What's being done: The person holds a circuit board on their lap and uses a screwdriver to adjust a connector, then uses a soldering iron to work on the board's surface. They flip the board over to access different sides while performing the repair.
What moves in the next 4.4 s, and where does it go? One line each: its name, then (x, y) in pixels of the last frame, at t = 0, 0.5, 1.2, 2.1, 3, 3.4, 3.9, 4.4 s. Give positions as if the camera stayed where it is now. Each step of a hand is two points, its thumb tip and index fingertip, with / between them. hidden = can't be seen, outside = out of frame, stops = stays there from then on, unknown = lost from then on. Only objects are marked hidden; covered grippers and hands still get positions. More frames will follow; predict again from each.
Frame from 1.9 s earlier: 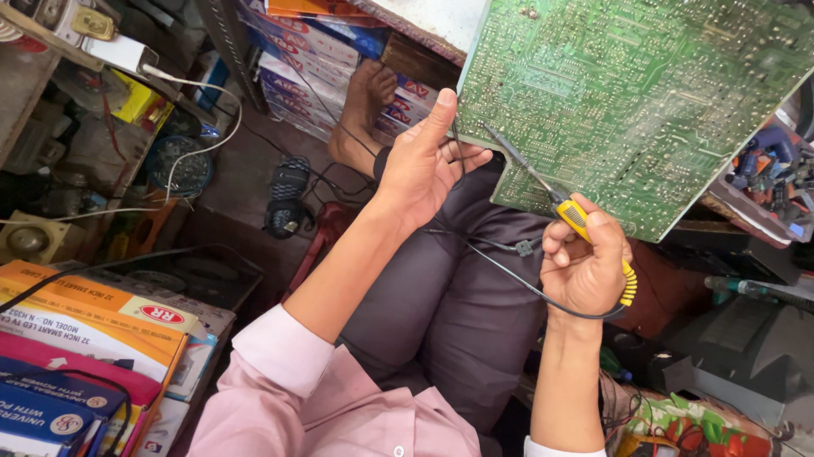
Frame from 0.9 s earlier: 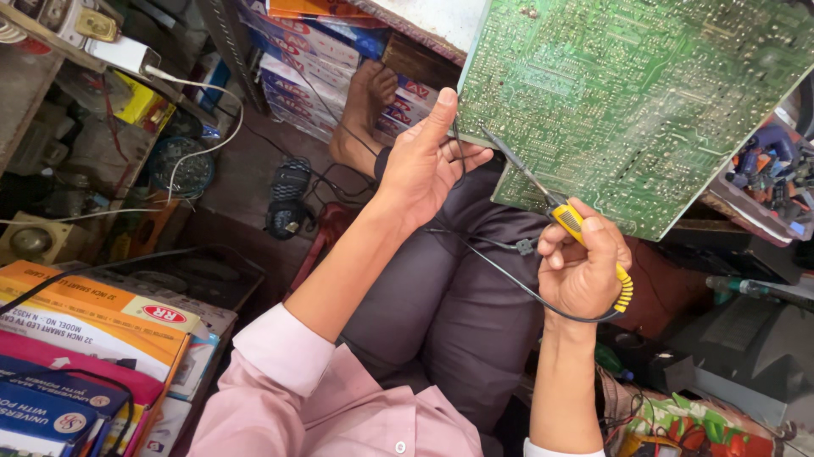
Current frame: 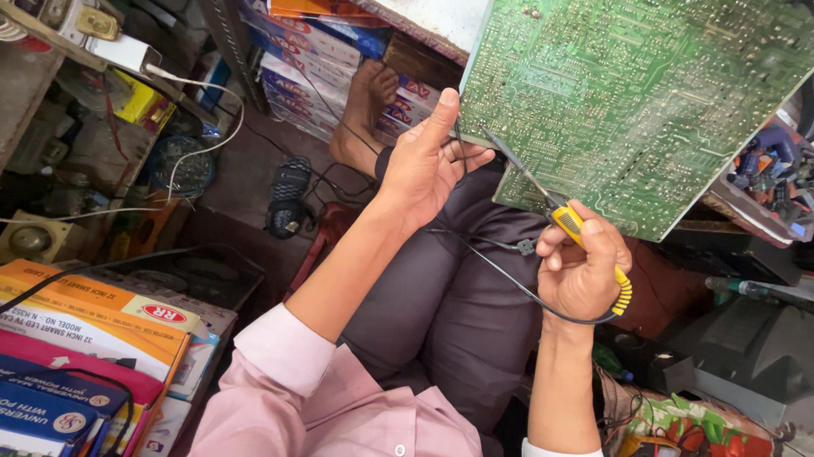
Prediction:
yellow-handled soldering iron: (566, 220) (556, 224) (542, 231) (554, 233) (538, 232) (538, 232) (535, 232) (547, 236)
right hand: (596, 225)/(575, 206) (583, 232)/(567, 214) (568, 244)/(555, 222) (580, 247)/(563, 227) (564, 243)/(550, 223) (563, 242)/(549, 223) (559, 242)/(546, 225) (573, 245)/(556, 229)

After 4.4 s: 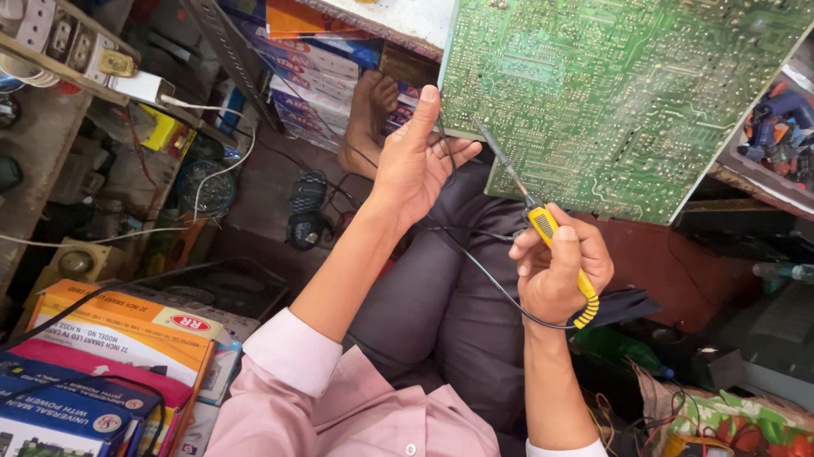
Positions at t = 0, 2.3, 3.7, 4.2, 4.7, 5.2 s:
black AV cable with yellow, white and red plugs: (102, 289) (332, 324) (396, 332) (385, 372) (341, 336) (341, 336)
long dark grey power cord: (448, 150) hidden hidden hidden (426, 233) (374, 205)
left hand: (426, 93)/(457, 111) (413, 256)/(406, 252) (386, 350)/(394, 346) (502, 442)/(519, 428) (435, 241)/(449, 215) (359, 218)/(359, 209)
right hand: (570, 230)/(552, 214) (576, 313)/(573, 305) (437, 374)/(457, 290) outside/(581, 431) (562, 349)/(571, 326) (499, 335)/(501, 320)

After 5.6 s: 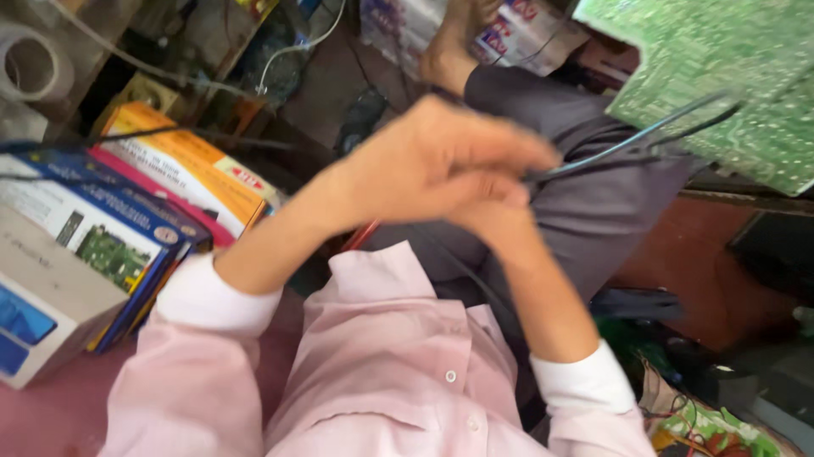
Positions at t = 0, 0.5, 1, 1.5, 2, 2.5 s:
long dark grey power cord: (566, 169) (556, 61) (532, 89) (534, 148) (577, 144) (567, 47)
left hand: (511, 198)/(537, 162) (431, 129)/(430, 115) (454, 75)/(447, 53) (432, 81)/(413, 82) (387, 106)/(372, 109) (309, 125)/(303, 125)
right hand: (426, 157)/(440, 120) (549, 110)/(575, 42) (439, 108)/(458, 37) (642, 30)/(634, 39) unknown

